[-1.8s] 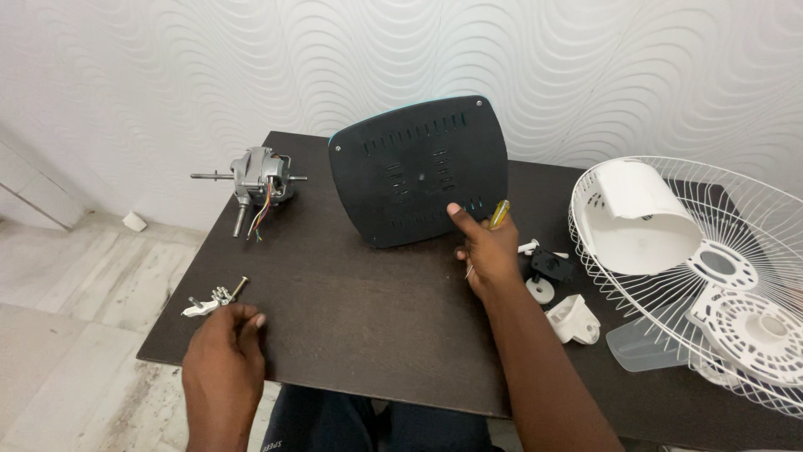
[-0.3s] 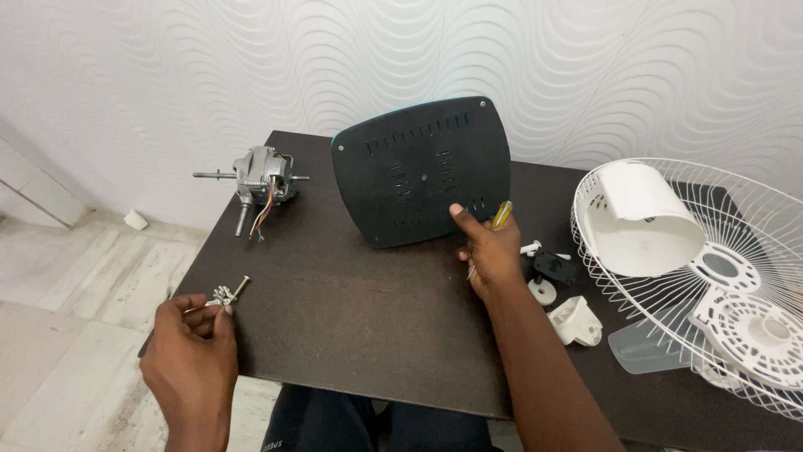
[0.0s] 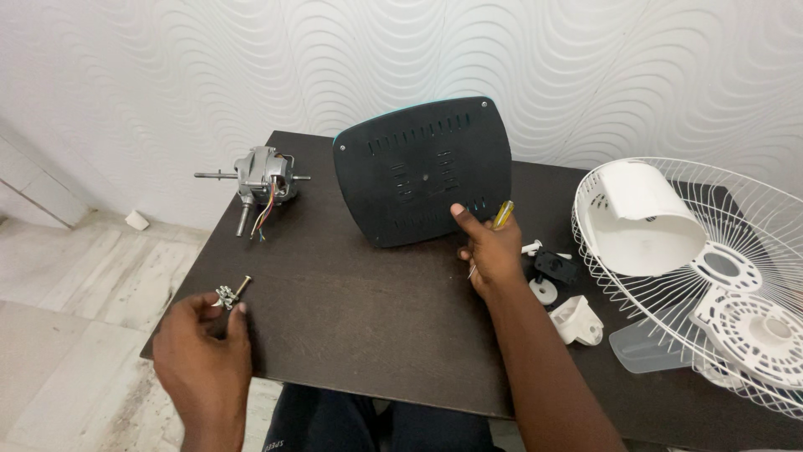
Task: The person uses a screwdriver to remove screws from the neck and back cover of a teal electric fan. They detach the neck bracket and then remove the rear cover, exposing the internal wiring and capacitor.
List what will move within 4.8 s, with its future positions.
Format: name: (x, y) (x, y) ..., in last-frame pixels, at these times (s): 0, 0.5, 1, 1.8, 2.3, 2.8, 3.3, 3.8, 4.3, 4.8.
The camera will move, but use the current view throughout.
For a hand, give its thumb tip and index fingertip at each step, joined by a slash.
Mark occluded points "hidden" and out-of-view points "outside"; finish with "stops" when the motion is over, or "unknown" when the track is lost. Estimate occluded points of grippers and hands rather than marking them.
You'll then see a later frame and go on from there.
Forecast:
black and teal fan base: (423, 173) (424, 171) (436, 160) (410, 157) (404, 163) (385, 148) stops
yellow-handled screwdriver: (499, 222) (499, 223) (501, 216) (497, 216) (495, 215) (469, 223) (455, 222) stops
small silver screw: (343, 147) (344, 149) (367, 209) (413, 242) (429, 240) (427, 211) (426, 205) stops
small silver screw: (484, 104) (483, 101) (412, 76) (327, 143) (318, 175) (311, 181) (310, 184) (311, 187) stops
left hand: (238, 313)/(213, 306) (356, 185)/(318, 143) (366, 192)/(353, 177) (380, 210)/(364, 181) (376, 193)/(366, 176) (368, 187)/(349, 173) (367, 185)/(346, 171) (372, 187)/(344, 175) (376, 189)/(347, 168) (378, 189)/(347, 170)
right hand: (455, 208)/(481, 209) (468, 204)/(495, 190) (460, 208)/(505, 178) (458, 202)/(496, 190) (476, 197)/(482, 196) (454, 216)/(450, 214) (450, 221)/(455, 213) (451, 217)/(452, 215) stops

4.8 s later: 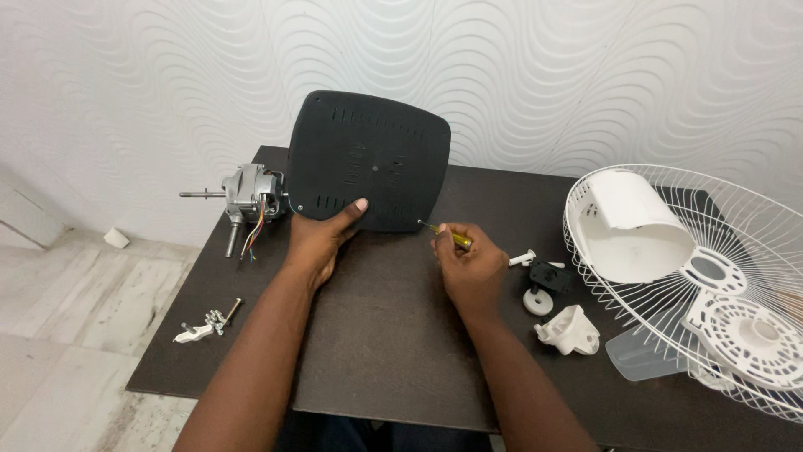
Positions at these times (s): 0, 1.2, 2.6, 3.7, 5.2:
black and teal fan base: (370, 162) (371, 162) (373, 164) (389, 173) (391, 174)
yellow-handled screwdriver: (449, 235) (446, 240) (442, 237) (431, 237) (425, 241)
left hand: (364, 205)/(331, 185) (367, 207)/(330, 182) (365, 208)/(336, 182) (375, 216)/(355, 194) (374, 217)/(357, 191)
right hand: (443, 227)/(446, 228) (438, 231)/(450, 229) (440, 255)/(451, 240) (431, 252)/(442, 247) (433, 252)/(435, 239)

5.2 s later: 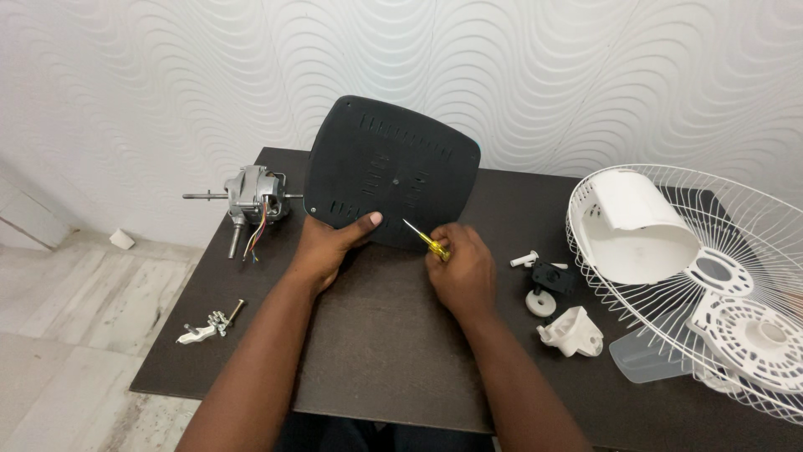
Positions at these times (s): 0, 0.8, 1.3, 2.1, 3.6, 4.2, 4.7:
black and teal fan base: (393, 175) (390, 172) (396, 177) (409, 176) (406, 180) stops
yellow-handled screwdriver: (428, 241) (407, 261) (484, 217) (498, 214) stops
small silver screw: hidden hidden (404, 267) (404, 267) hidden (405, 270) (379, 278)
small silver screw: (312, 211) (311, 207) (314, 201) (325, 188) (329, 196) stops
left hand: (377, 217)/(360, 192) (374, 215)/(363, 195) (369, 211)/(360, 196) (388, 221)/(360, 224) (409, 277)/(404, 269) (399, 269)/(398, 266) (366, 281)/(363, 273)
right hand: (435, 252)/(437, 239) (404, 268)/(410, 261) (448, 227)/(470, 237) (448, 221)/(476, 222) stops

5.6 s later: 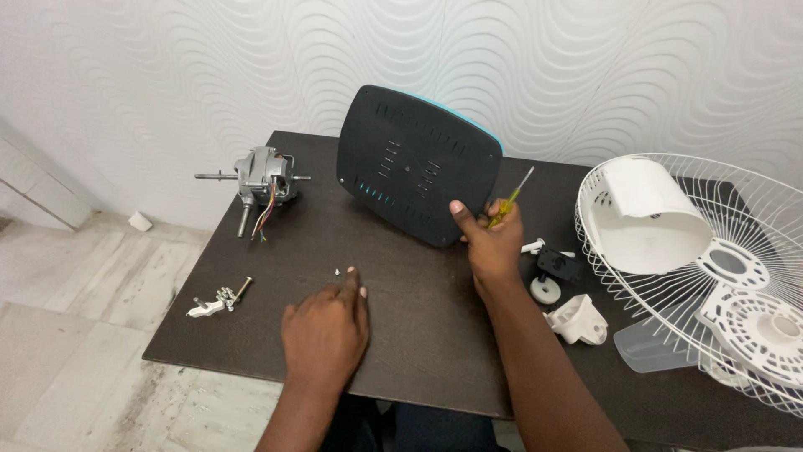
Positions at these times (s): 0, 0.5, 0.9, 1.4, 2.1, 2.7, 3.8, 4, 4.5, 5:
black and teal fan base: (415, 164) (417, 163) (416, 164) (418, 164) (421, 174) (427, 160) (395, 155) (385, 146) (372, 139) (375, 141)
yellow-handled screwdriver: (509, 202) (511, 202) (510, 202) (509, 202) (525, 201) (525, 200) (491, 200) (489, 197) (452, 215) (453, 216)
small silver screw: (336, 271) (298, 274) (251, 287) hidden hidden hidden hidden hidden hidden hidden
small silver screw: (341, 180) (343, 178) (343, 178) (343, 180) (363, 205) (380, 226) (441, 221) (438, 205) (428, 189) (430, 192)
left hand: (359, 295)/(350, 272) (322, 292)/(305, 270) (274, 307)/(259, 288) (282, 304)/(270, 287) (364, 166)/(327, 126) (376, 184)/(359, 164) (377, 189)/(352, 162) (376, 183)/(342, 162) stops
right hand: (454, 204)/(488, 208) (457, 204)/(490, 208) (458, 204)/(491, 209) (460, 203)/(488, 209) (486, 198)/(502, 208) (485, 199)/(503, 204) (454, 209)/(471, 208) (468, 200)/(470, 214) (447, 215)/(452, 211) (447, 215)/(452, 215)

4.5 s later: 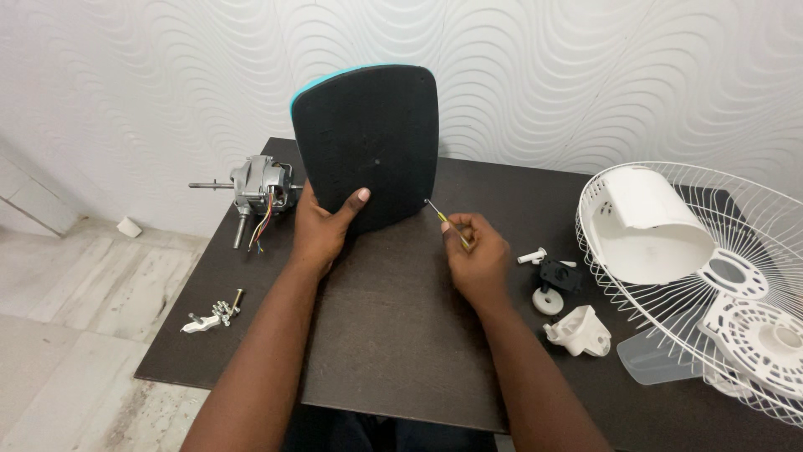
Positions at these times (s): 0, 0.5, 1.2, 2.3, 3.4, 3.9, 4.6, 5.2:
black and teal fan base: (369, 149) (372, 151) (384, 155) (381, 155) (384, 160) (400, 168) stops
small silver screw: (427, 201) (428, 203) (431, 212) (431, 212) (433, 217) hidden hidden hidden
left hand: (369, 192)/(340, 168) (372, 194)/(341, 171) (377, 197)/(360, 184) (376, 199)/(358, 186) (377, 201)/(360, 188) (385, 210)/(369, 194) stops
right hand: (446, 228)/(451, 223) (446, 227)/(451, 226) (444, 231)/(451, 236) (446, 232)/(461, 204) (447, 247)/(458, 218) (441, 234)/(453, 240) stops

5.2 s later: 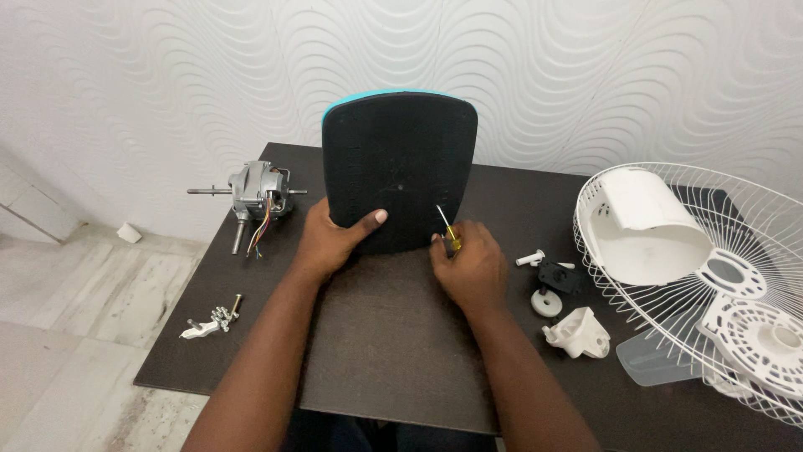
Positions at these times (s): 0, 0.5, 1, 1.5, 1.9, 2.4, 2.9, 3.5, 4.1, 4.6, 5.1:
yellow-handled screwdriver: (450, 231) (452, 232) (455, 233) (453, 233) (425, 251) (474, 225) (472, 229) stops
small silver screw: hidden hidden hidden hidden hidden (406, 262) (406, 262) (410, 267) hidden hidden (233, 324)
left hand: (384, 214)/(369, 200) (386, 213)/(369, 199) (382, 212)/(368, 198) (383, 212)/(367, 198) (382, 212)/(366, 199) (384, 217)/(368, 197) (362, 214)/(321, 201) (411, 267)/(405, 265) (325, 304)/(328, 287) (244, 348)/(232, 338) (236, 341)/(226, 333)
right hand: (437, 241)/(454, 240) (441, 243)/(453, 240) (442, 235)/(456, 245) (437, 244)/(448, 245) (412, 265)/(423, 260) (436, 226)/(459, 200) (433, 228)/(456, 211) stops

